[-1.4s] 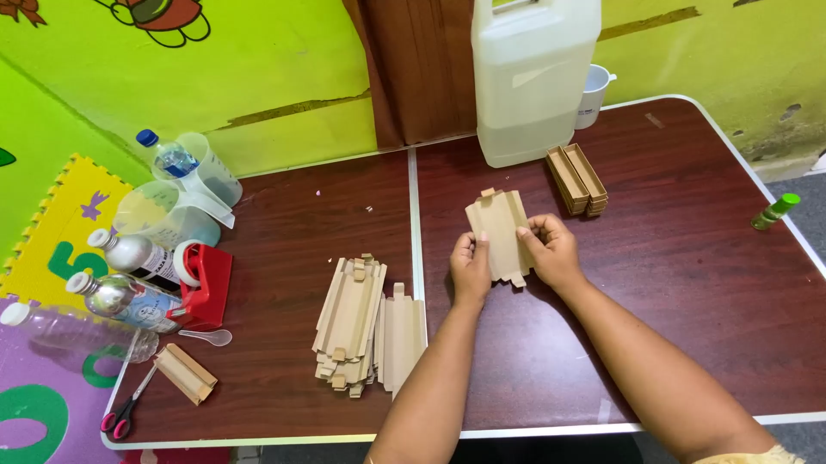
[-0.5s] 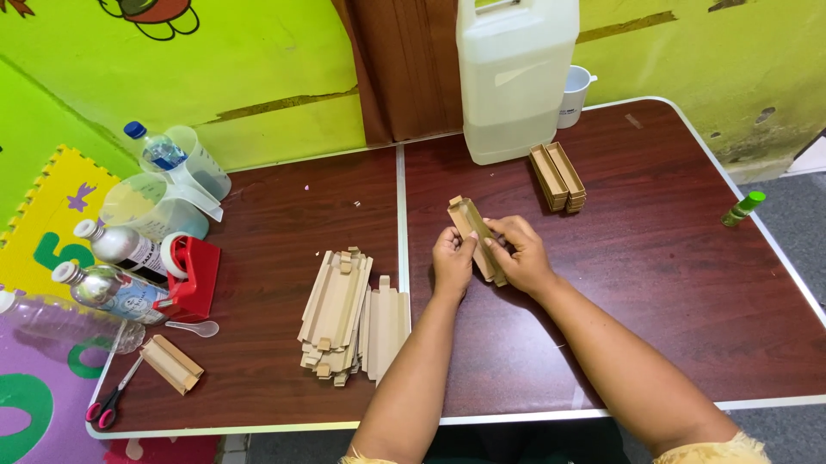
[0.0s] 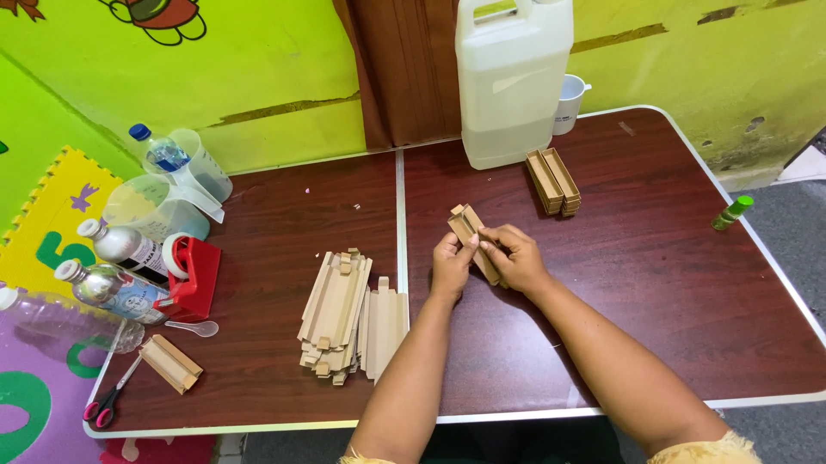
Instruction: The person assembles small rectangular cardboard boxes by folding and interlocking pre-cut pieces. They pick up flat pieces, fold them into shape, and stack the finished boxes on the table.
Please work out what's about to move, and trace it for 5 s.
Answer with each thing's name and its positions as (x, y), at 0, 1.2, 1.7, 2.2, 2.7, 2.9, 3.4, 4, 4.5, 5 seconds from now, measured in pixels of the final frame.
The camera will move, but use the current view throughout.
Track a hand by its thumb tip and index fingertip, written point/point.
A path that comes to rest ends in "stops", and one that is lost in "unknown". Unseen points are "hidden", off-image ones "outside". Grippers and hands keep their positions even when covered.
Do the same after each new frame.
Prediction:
brown cardboard box piece: (478, 244) (469, 250) (469, 248) (455, 244) (465, 250) (466, 248) (462, 249) (458, 251) stops
left hand: (478, 233)/(476, 235) (464, 238)/(463, 240) (465, 237)/(461, 239) (460, 232)/(452, 238) (469, 238)/(463, 245) (467, 236)/(464, 245) (459, 238)/(459, 243) (447, 235)/(450, 240) (447, 240)/(445, 235) (449, 240)/(448, 231)
right hand: (481, 244)/(478, 231) (479, 252)/(476, 245) (485, 248)/(482, 248) (484, 253)/(480, 251) (478, 251)/(478, 250) (477, 250)/(476, 247) (474, 256)/(471, 247) (470, 261)/(468, 252) (468, 263)/(465, 252) (461, 277)/(466, 255)

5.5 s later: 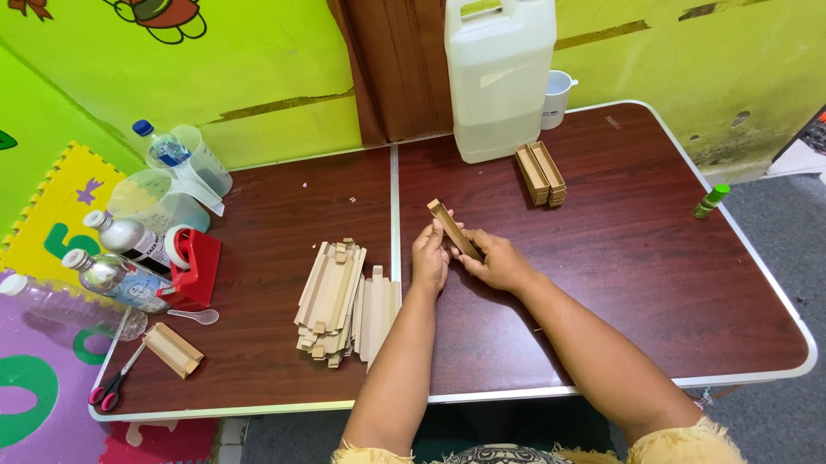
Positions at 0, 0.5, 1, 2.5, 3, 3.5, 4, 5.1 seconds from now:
brown cardboard box piece: (456, 232) (451, 237) (451, 227) (437, 224) (437, 226) (439, 227) (438, 225) (467, 236)
left hand: (437, 217)/(451, 212) (442, 222)/(444, 215) (440, 220)/(447, 211) (430, 218)/(440, 214) (431, 218)/(441, 217) (432, 221)/(445, 221) (430, 221)/(444, 219) (458, 226)/(466, 218)
right hand: (461, 258)/(459, 234) (462, 253)/(455, 238) (464, 250)/(460, 237) (467, 248)/(469, 235) (468, 243)/(471, 231) (464, 241)/(461, 242) (457, 251)/(456, 253) (482, 229)/(485, 211)

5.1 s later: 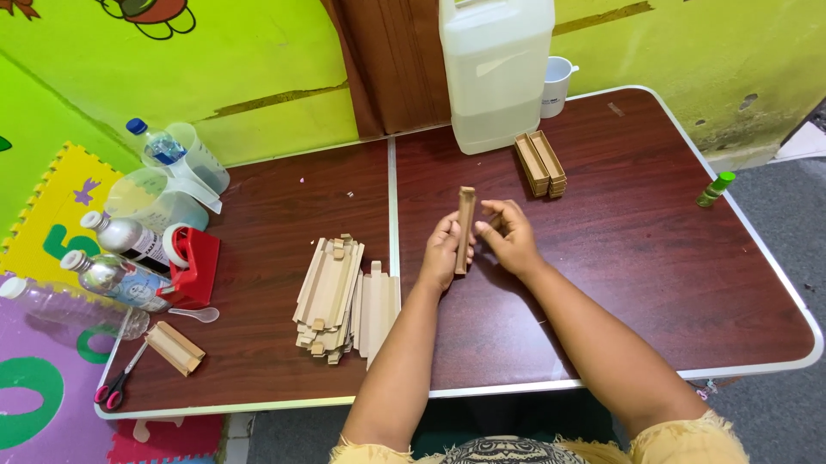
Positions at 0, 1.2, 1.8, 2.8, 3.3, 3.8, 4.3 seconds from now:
brown cardboard box piece: (465, 231) (481, 228) (477, 233) (480, 237) (480, 235) (471, 247) (471, 249)
left hand: (456, 221)/(464, 212) (487, 241)/(481, 209) (485, 242)/(481, 208) (489, 250)/(487, 219) (483, 245)/(484, 217) (481, 246)/(484, 225) (481, 245)/(484, 227)
right hand: (480, 224)/(483, 205) (486, 219)/(493, 205) (483, 222)/(494, 205) (496, 218)/(496, 217) (497, 225)/(494, 210) (491, 219)/(485, 211) (491, 217)/(484, 208)

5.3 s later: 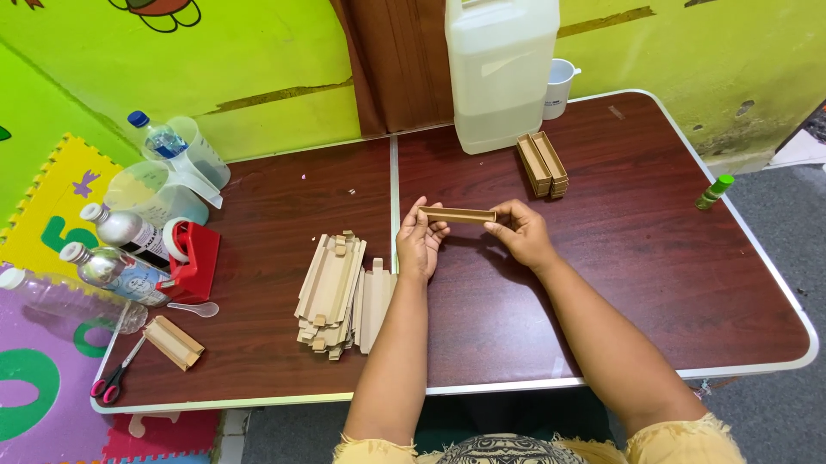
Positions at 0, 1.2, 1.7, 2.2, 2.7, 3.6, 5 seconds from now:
brown cardboard box piece: (458, 215) (440, 233) (441, 224) (438, 222) (438, 227) (450, 221) (456, 206)
left hand: (421, 210)/(424, 197) (402, 213)/(411, 202) (398, 212)/(405, 201) (416, 212)/(421, 207) (421, 211)/(415, 200) (413, 210)/(410, 211) (405, 208)/(414, 203)
right hand: (484, 227)/(489, 210) (462, 260)/(468, 249) (469, 238)/(474, 226) (468, 238)/(475, 216) (457, 258)/(460, 256) (479, 223)/(478, 216) (485, 219)/(490, 209)

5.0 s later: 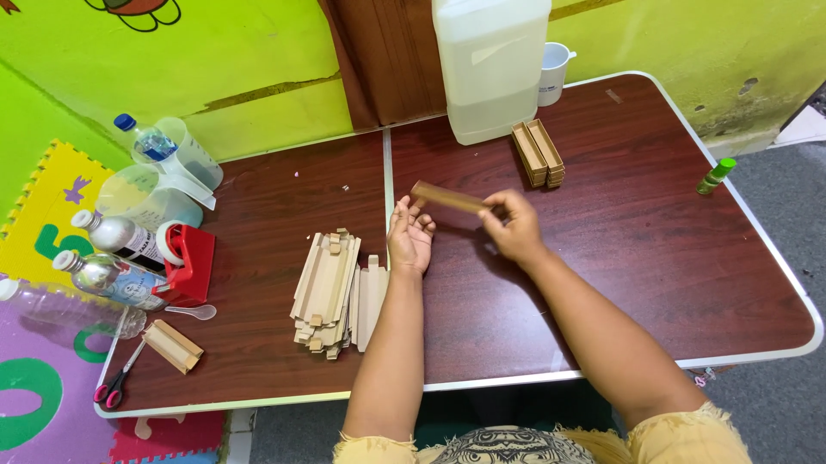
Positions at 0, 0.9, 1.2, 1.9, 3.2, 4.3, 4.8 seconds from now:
brown cardboard box piece: (450, 198) (550, 143) stops
left hand: (399, 203)/(407, 197) (439, 208)/(441, 202) (445, 210)/(444, 204) (447, 213)/(447, 209) (457, 213)/(458, 209) (463, 221)/(463, 217) (462, 221)/(463, 216)
right hand: (480, 212)/(484, 201) (551, 167)/(567, 159) (547, 168)/(567, 158) (548, 192)/(585, 178) (526, 221)/(530, 218) (511, 230)/(521, 219) (512, 229)/(519, 222)

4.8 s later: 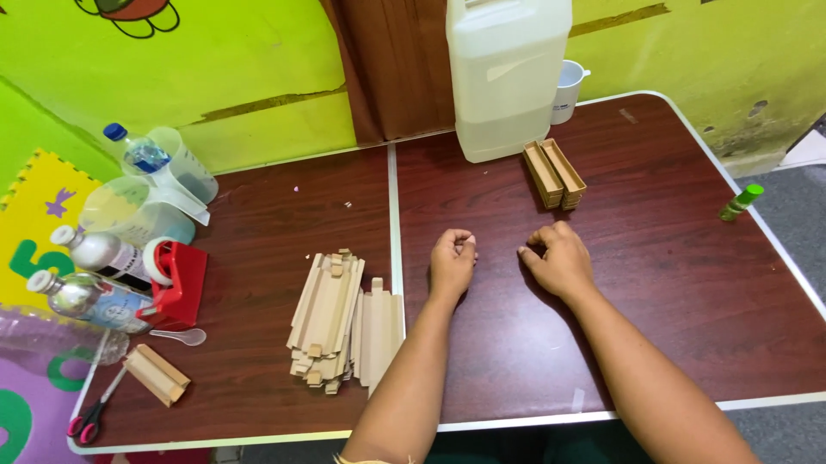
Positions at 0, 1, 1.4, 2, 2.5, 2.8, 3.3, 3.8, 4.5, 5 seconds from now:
brown cardboard box piece: (381, 334) (381, 334) (385, 336) (426, 285) (427, 282) (424, 275) (431, 253) (480, 231) (461, 243) (454, 241)
left hand: (470, 242)/(471, 237) (448, 272)/(427, 263) (443, 331)/(403, 311) (464, 268)/(458, 267) (464, 255)/(458, 255) (461, 255)/(458, 256) (462, 249)/(464, 250) (458, 245)/(459, 226) (459, 238)/(451, 228) (449, 235)/(446, 229)
right hand: (523, 252)/(530, 244) (513, 252)/(519, 240) (516, 250)/(522, 240) (516, 249)/(522, 240) (514, 246)/(524, 239) (512, 244)/(524, 237) (502, 238)/(516, 230) (489, 225)/(492, 209) (466, 244)/(473, 234) (464, 244)/(463, 222)

